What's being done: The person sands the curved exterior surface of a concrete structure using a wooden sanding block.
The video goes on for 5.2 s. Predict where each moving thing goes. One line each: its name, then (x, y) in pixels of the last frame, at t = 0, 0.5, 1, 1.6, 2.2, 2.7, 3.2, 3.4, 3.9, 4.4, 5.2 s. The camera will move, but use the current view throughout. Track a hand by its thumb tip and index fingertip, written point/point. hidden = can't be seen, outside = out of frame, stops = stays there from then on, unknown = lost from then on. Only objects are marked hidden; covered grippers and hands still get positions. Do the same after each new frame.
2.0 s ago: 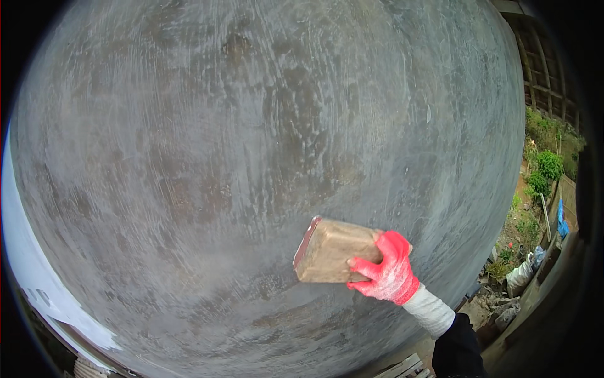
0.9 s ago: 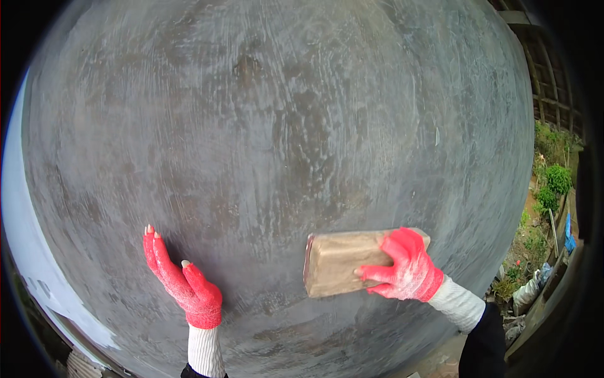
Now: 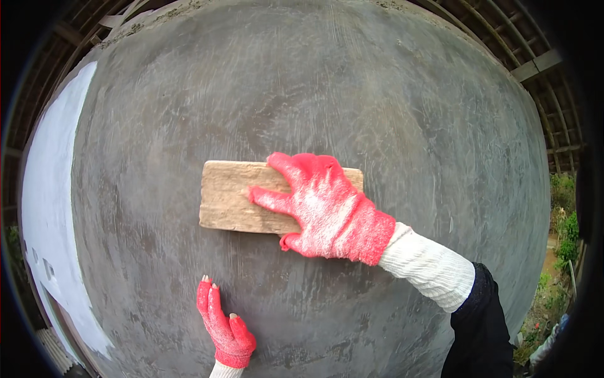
wooden sanding block: (280, 198) (260, 80) (237, 63) (228, 174) (256, 227) (275, 235) (307, 245) (327, 313) (374, 371) (375, 375) (394, 255)
left hand: (233, 314)/(213, 286) (249, 312)/(231, 284) (264, 314)/(245, 285) (248, 318)/(231, 289) (215, 318)/(191, 287) (204, 321)/(175, 288) (199, 322)/(169, 288) (202, 320)/(171, 285) (197, 313)/(173, 281) (202, 336)/(174, 300) outside/(194, 335)
right hand: (284, 239)/(257, 191) (243, 97)/(252, 55) (220, 72)/(235, 37) (237, 213)/(216, 166) (280, 266)/(238, 222) (304, 277)/(265, 232) (320, 288)/(301, 245) (342, 340)/(314, 316) (381, 377)/outside (382, 377)/(368, 377) (407, 294)/(400, 255)

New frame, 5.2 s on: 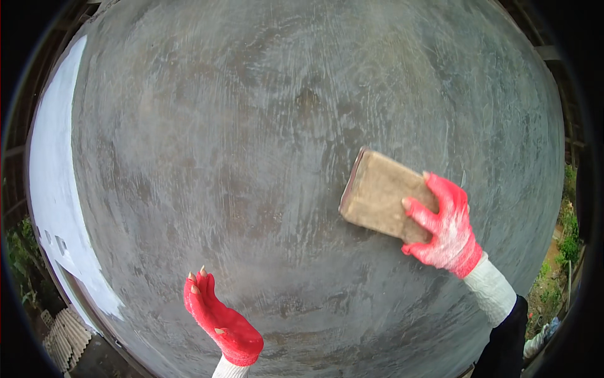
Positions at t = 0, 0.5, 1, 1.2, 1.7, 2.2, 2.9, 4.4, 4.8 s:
wooden sanding block: (399, 201) (377, 307) (255, 201) (265, 48) (262, 194) (302, 164) (352, 305) (370, 308) (207, 295)
left hand: (221, 330)/(186, 282) (211, 326)/(186, 285) (213, 329)/(188, 291) (218, 322)/(189, 286) (288, 249)/(247, 200) (290, 196)/(309, 129) (336, 315)/(379, 300) (373, 326)/(389, 302) (232, 301)/(186, 301)
right hand: (411, 247)/(405, 201) (391, 315)/(364, 324) (285, 238)/(238, 210) (275, 80)/(260, 30) (290, 232)/(249, 199) (383, 130)/(363, 100) (461, 147)/(469, 128) unknown

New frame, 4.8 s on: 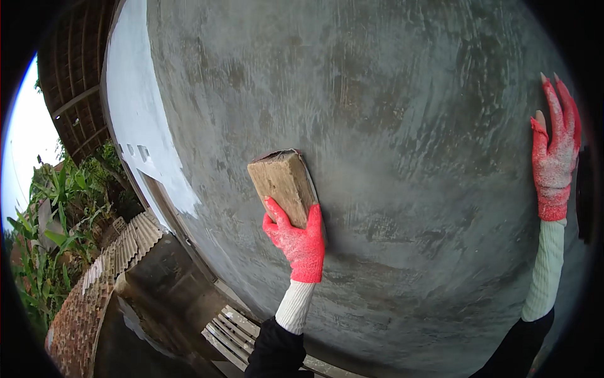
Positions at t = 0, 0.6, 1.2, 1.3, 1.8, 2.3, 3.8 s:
wooden sanding block: (289, 197) (410, 227) (458, 274) (448, 272) (421, 140) outside (340, 127)
left hand: (314, 207)/(263, 199) (416, 251)/(393, 229) (451, 295)/(470, 281) (442, 293)/(459, 276) (415, 182)/(440, 128) outside (329, 156)/(356, 110)
right hand: (544, 112)/(545, 78) (538, 119)/(543, 85) (543, 132)/(554, 96) (551, 141)/(560, 104) (556, 153)/(568, 113) unknown

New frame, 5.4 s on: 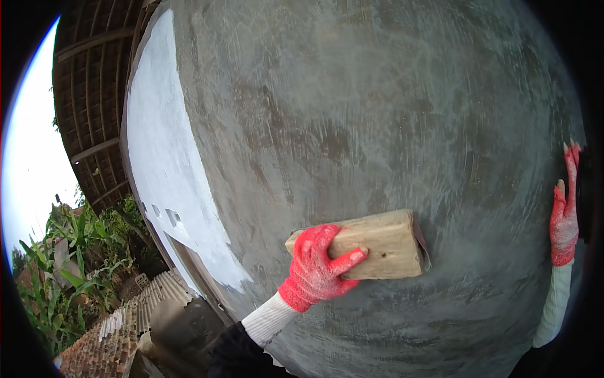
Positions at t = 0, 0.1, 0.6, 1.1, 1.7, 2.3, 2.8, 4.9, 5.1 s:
wooden sanding block: (361, 247) (358, 284) (331, 289) (276, 272) (257, 272) (235, 207) (246, 244) (315, 291) (339, 210)
left hand: (350, 267)/(358, 243) (345, 294)/(369, 282) (328, 296)/(333, 279) (277, 279)/(250, 260) (259, 281)/(238, 263) (235, 223)/(220, 201) (244, 248)/(241, 234) (236, 237)/(211, 212) (240, 236)/(218, 210)
right hand: (564, 184)/(565, 147) (551, 199)/(551, 162) (423, 293)/(427, 270) (416, 279)/(430, 256) (386, 277)/(401, 261) (381, 281)/(400, 266) (380, 279)/(394, 262) (328, 311)/(302, 293) (354, 250)/(333, 213)

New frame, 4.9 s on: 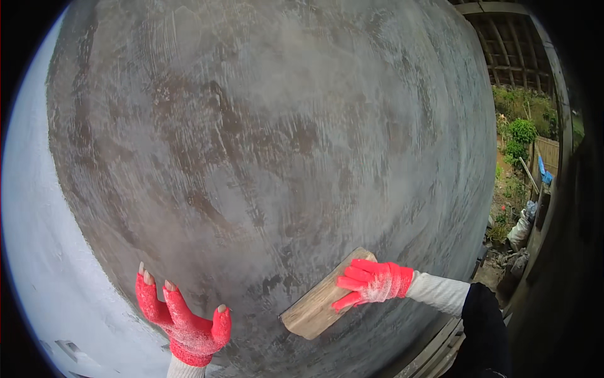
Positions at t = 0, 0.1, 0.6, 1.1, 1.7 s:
wooden sanding block: (328, 295) (329, 179) (355, 273) (366, 271) (361, 242)
left hand: (213, 303)/(160, 278) (214, 298)/(169, 269) (235, 268)/(204, 237) (235, 259)/(215, 222) (236, 261)/(209, 228)
right hand: (351, 300)/(325, 304) (354, 211)/(344, 172) (371, 273)/(355, 272) (378, 271)/(367, 266) (379, 247)/(366, 228)

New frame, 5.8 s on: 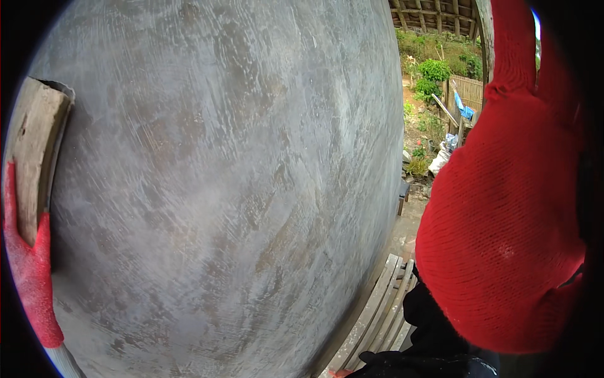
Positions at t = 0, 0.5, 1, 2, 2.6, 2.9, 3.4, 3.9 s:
wooden sanding block: hidden (41, 163) (125, 211) (165, 136) (71, 77) (219, 204) (218, 233) (176, 292)
right hand: (542, 237)/(545, 154) (461, 31)/outside (451, 71)/outside (425, 114)/(403, 23) (348, 12)/outside (284, 62)/(259, 11) (177, 56)/(161, 19) (183, 51)/(170, 15)

